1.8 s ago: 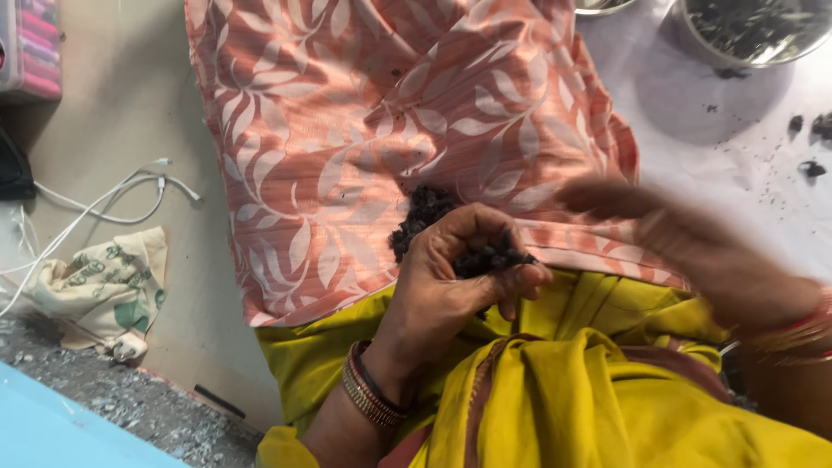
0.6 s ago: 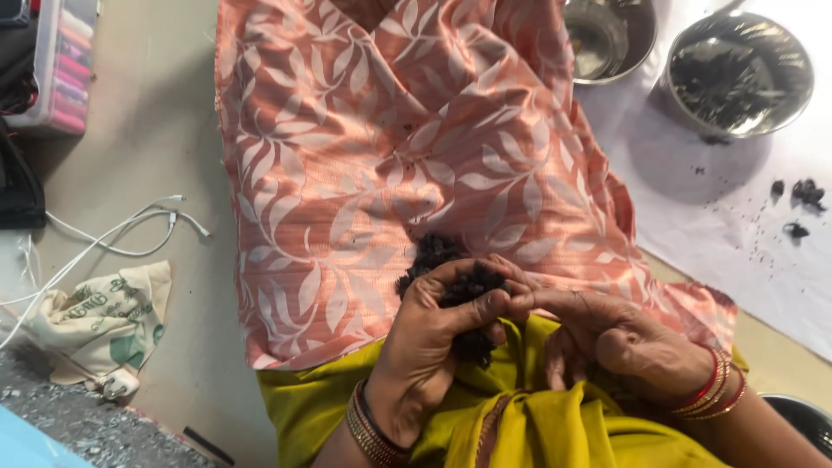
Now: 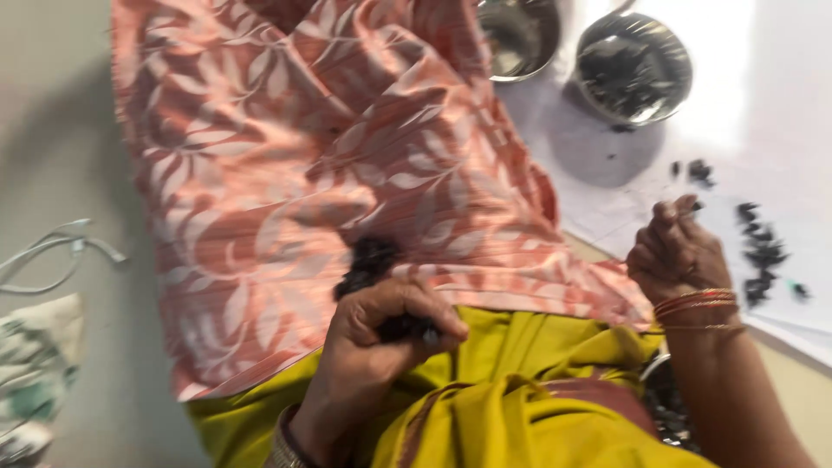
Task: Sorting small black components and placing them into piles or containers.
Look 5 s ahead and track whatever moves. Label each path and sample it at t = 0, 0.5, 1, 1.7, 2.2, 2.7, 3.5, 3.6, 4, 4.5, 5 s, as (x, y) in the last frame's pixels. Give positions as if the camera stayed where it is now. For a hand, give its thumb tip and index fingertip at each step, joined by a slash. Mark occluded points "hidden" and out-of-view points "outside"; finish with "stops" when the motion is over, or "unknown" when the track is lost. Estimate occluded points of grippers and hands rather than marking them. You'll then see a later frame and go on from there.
bunch of small black pieces: (408, 329) (422, 336) (404, 322) (422, 293) (420, 291) (408, 278) (425, 287) (421, 283) (413, 280) (413, 277) (430, 298)
small black bud-shaped piece: hidden (684, 210) (685, 211) (467, 287) (460, 288) hidden hidden hidden hidden hidden hidden
left hand: (456, 345)/(453, 334) (470, 359)/(469, 344) (451, 341)/(441, 333) (460, 299)/(469, 277) (459, 298)/(464, 288) (445, 277)/(447, 267) (459, 293)/(460, 281) (459, 283)/(460, 271) (444, 278)/(444, 267) (453, 273)/(448, 263) (464, 305)/(468, 300)
right hand: (687, 195)/(668, 221) (673, 221)/(669, 221) (678, 210)/(684, 206) (484, 284)/(469, 261) (491, 267)/(464, 247) (499, 272)/(492, 269) (480, 273)/(481, 273) (478, 272)/(488, 269) (474, 303)/(477, 300) (471, 288)/(490, 294) (485, 282)/(488, 287)

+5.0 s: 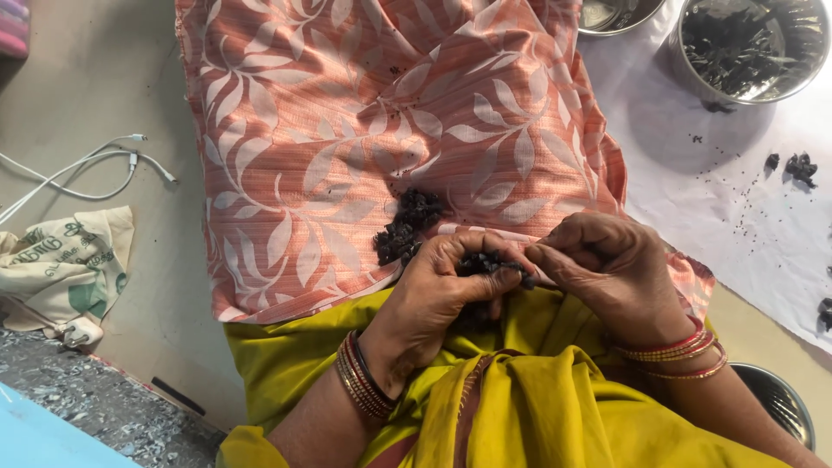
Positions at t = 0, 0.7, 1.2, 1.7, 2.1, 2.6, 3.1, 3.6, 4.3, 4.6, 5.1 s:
bunch of small black pieces: (484, 265) (483, 261) (479, 263) (481, 262) (466, 246) (465, 250) (506, 296) (495, 277) (476, 255) stops
left hand: (519, 277)/(525, 273) (520, 272)/(513, 247) (515, 273)/(509, 256) (516, 271)/(512, 254) (492, 248)/(495, 224) (498, 255)/(499, 240) (540, 322)/(547, 309) (529, 295)/(526, 266) (514, 263)/(502, 248) (517, 264)/(505, 246) (502, 257)/(496, 236)
right hand: (541, 256)/(543, 262) (561, 245)/(579, 255) (616, 263)/(563, 238) (666, 328)/(535, 216) (594, 329)/(511, 251) (602, 246)/(517, 244) (727, 167)/(683, 160) (677, 195)/(652, 182) (719, 209)/(585, 186) (605, 281)/(518, 224) (579, 273)/(526, 245)

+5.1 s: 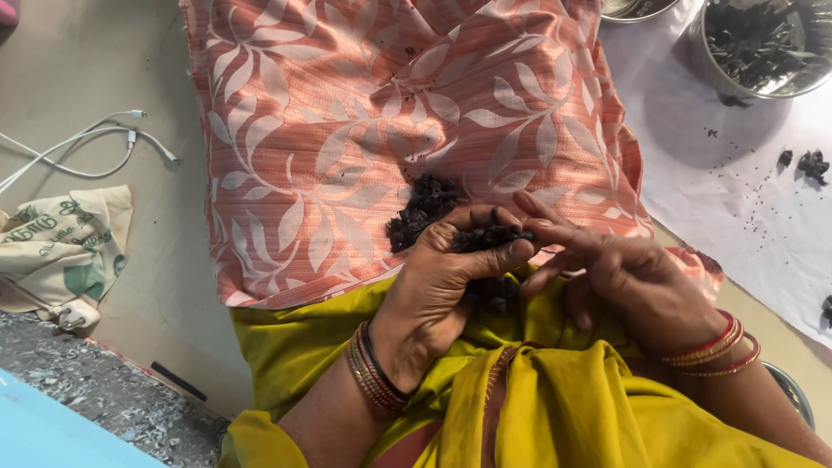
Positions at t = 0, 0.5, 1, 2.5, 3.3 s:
bunch of small black pieces: (486, 239) (498, 255) (509, 258) (483, 240) (500, 263)
left hand: (516, 246)/(510, 224) (543, 271)/(546, 259) (553, 280)/(550, 249) (523, 247)/(524, 230) (542, 281)/(540, 275)
right hand: (596, 264)/(538, 235) (708, 166)/(702, 179) (692, 190)/(689, 172) (624, 213)/(566, 225) (721, 211)/(704, 213)

